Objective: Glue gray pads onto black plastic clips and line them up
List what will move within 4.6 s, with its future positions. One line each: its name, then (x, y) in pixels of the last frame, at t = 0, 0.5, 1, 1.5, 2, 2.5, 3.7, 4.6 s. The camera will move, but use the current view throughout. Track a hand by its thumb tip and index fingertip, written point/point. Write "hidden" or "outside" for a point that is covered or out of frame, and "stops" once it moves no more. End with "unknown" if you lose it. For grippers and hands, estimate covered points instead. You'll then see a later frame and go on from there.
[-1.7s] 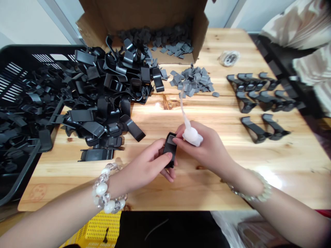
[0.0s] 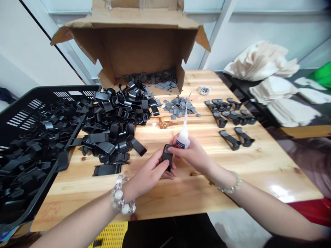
white glue bottle with long nozzle: (183, 141) (273, 107) (279, 117) (271, 122) (281, 129) (287, 123) (184, 112) (197, 123)
black plastic clip: (167, 157) (232, 125) (261, 133) (254, 135) stops
small gray pad: (168, 149) (235, 116) (256, 127) (249, 128) (248, 130) (245, 129) stops
black plastic clip: (138, 145) (138, 145) (138, 145) (138, 145) (138, 145) hidden (163, 150) (166, 153)
left hand: (171, 159)/(174, 158) (168, 156)/(172, 154) (170, 155)/(171, 155) (171, 157)/(173, 159) (169, 159)/(171, 156) (143, 151)/(150, 144) (161, 160)/(165, 151) (165, 156)/(166, 151)
right hand: (168, 149)/(175, 145) (240, 120)/(247, 114) (260, 129)/(267, 123) (255, 128)/(260, 130) (261, 135)/(268, 135) (262, 126)/(265, 125) (181, 118)/(183, 115) (181, 133)/(187, 129)

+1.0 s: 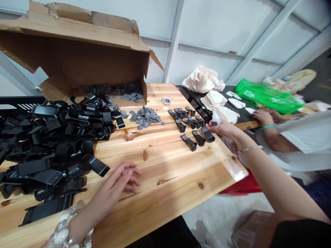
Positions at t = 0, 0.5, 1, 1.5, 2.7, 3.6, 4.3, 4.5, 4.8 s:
white glue bottle with long nozzle: (215, 121) (212, 125) (218, 130) (220, 125) (149, 122) (155, 132) (143, 158) stops
small gray pad: (204, 130) (200, 131) stops
black plastic clip: (97, 165) (97, 165) (97, 165) hidden (127, 165) (129, 168) (123, 168) stops
small gray pad: hidden hidden hidden hidden hidden (143, 143) (127, 174) (128, 172) (129, 172)
left hand: (132, 169)/(136, 168) (132, 172)/(137, 172) (131, 174)/(135, 169) (102, 171)/(113, 161) (125, 176)/(129, 165) (127, 172)/(130, 165) (124, 167)/(132, 168) (124, 169)/(131, 166) (127, 171)/(129, 166)
right hand: (206, 131)/(210, 126) (203, 131)/(207, 131) (208, 135)/(212, 135) (207, 129)/(209, 128) (147, 128)/(148, 125) (142, 144)/(148, 140) (130, 172)/(136, 164) (132, 170)/(136, 163) (132, 169)/(137, 162)

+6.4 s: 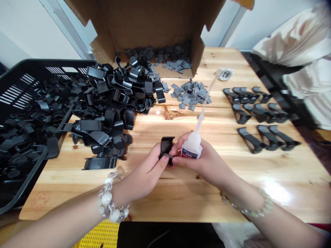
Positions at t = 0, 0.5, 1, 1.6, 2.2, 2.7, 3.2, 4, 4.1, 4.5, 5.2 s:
white glue bottle with long nozzle: (192, 146) (195, 150) (197, 149) (193, 138) (226, 133) (264, 127) (252, 129) (247, 131) (250, 131) (251, 130) (231, 124)
black plastic clip: (167, 149) (167, 150) (169, 150) (164, 151) (168, 157) (170, 162) (171, 163) (171, 163) (171, 163) (171, 163) (167, 155)
small gray pad: (168, 156) (169, 158) (169, 156) (166, 153) (168, 156) (171, 164) (171, 165) (171, 165) (171, 165) (171, 165) (168, 157)
left hand: (170, 155)/(176, 142) (170, 159)/(176, 139) (172, 158)/(178, 143) (169, 150)/(176, 150) (172, 155)/(174, 164) (174, 161)/(177, 152) (174, 162)/(179, 155) (175, 163)/(179, 156) (175, 163)/(180, 159) (174, 162)/(179, 160) (169, 155)/(174, 148)
right hand: (173, 161)/(179, 148) (174, 162)/(181, 150) (176, 155)/(183, 149) (180, 145)/(184, 135) unknown

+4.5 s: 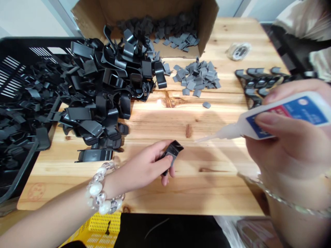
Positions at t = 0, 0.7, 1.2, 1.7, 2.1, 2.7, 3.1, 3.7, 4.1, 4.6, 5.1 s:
white glue bottle with long nozzle: (282, 117) (253, 110) (207, 122) (194, 141) (203, 134) (198, 139) (197, 141) (198, 137) (196, 143) (194, 145) (192, 146)
black plastic clip: (171, 156) (168, 147) (166, 144) (170, 148) (172, 152) (172, 154) (173, 154) (174, 154) (169, 159) (169, 160) (167, 162)
small gray pad: (172, 158) (168, 150) (167, 146) (172, 148) (176, 140) (174, 144) (175, 143) (176, 143) (172, 148) (171, 149) (170, 150)
left hand: (175, 155)/(181, 152) (169, 147)/(175, 140) (169, 142)/(173, 134) (175, 150)/(176, 139) (176, 153)/(180, 141) (177, 154)/(180, 141) (176, 155)/(180, 141) (177, 157)/(181, 141) (174, 149)/(174, 149) (173, 148)/(174, 149) (173, 147)/(171, 151)
right hand: (255, 113)/(264, 105) (254, 103)/(263, 98) (205, 119)/(199, 127) (176, 152)/(178, 147) (180, 140)/(185, 138) (180, 142)/(183, 142) (180, 144)/(183, 143) (177, 142)/(185, 140) (176, 147)/(181, 145) (175, 148)/(179, 146) (174, 149)/(178, 148)

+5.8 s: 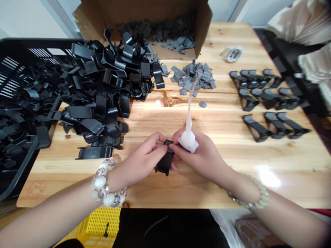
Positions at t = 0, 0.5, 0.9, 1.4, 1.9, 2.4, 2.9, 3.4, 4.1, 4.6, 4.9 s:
white glue bottle with long nozzle: (188, 141) (200, 129) (192, 134) (190, 138) (191, 138) (190, 141) (193, 140) (190, 136) (191, 133) (201, 129) (196, 130)
black plastic clip: (165, 158) (165, 156) (165, 156) (166, 158) (170, 159) (168, 162) (167, 161) (168, 156) (174, 153) (178, 151) (170, 153)
small gray pad: (169, 147) (168, 145) (168, 146) (169, 148) (171, 149) (170, 150) (168, 150) (168, 147) (171, 143) (176, 137) (174, 137)
left hand: (171, 145)/(169, 147) (168, 143)/(167, 146) (169, 143)/(167, 145) (173, 148)/(168, 147) (176, 149)/(167, 149) (176, 150)/(170, 150) (175, 150)/(164, 149) (170, 144)/(170, 142) (171, 149)/(175, 135) (175, 156)/(180, 134) (174, 151)/(177, 135)
right hand: (171, 146)/(175, 144) (179, 137)/(184, 135) (174, 143)/(179, 140) (174, 146)/(178, 143) (174, 146)/(178, 144) (173, 149)/(177, 146) (173, 148)/(177, 147) (173, 144)/(177, 143) (174, 140)/(179, 139) (181, 136)/(187, 133) (177, 141)/(182, 136)

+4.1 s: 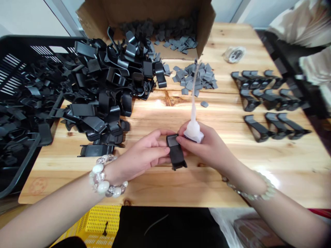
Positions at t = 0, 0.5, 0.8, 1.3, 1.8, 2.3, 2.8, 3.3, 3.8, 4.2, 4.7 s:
white glue bottle with long nozzle: (193, 132) (203, 128) (198, 129) (198, 128) (189, 139) (186, 140) (189, 134) (255, 89) (256, 95) (257, 99) (259, 106)
black plastic clip: (176, 152) (180, 150) (172, 151) (168, 140) (162, 131) (162, 129) (160, 130) (163, 131) (165, 132) (165, 134) (167, 136)
small gray pad: (173, 141) (178, 136) (177, 136) (175, 137) (172, 137) (171, 138) (168, 141) (168, 141) (169, 143) (170, 145) (172, 148)
left hand: (174, 148)/(177, 134) (178, 154)/(182, 132) (176, 150)/(179, 134) (164, 129)/(175, 131) (167, 134)/(170, 141) (172, 138)/(169, 139) (169, 138)/(169, 138) (174, 143)/(172, 140) (174, 145)/(171, 143) (175, 146)/(171, 144) (175, 150)/(174, 146)
right hand: (176, 139)/(181, 138) (183, 134)/(189, 132) (179, 140)/(184, 135) (180, 135)/(184, 130) (172, 146)/(175, 142) (170, 145)/(173, 142) (173, 143)/(175, 136) (271, 76)/(258, 83) unknown

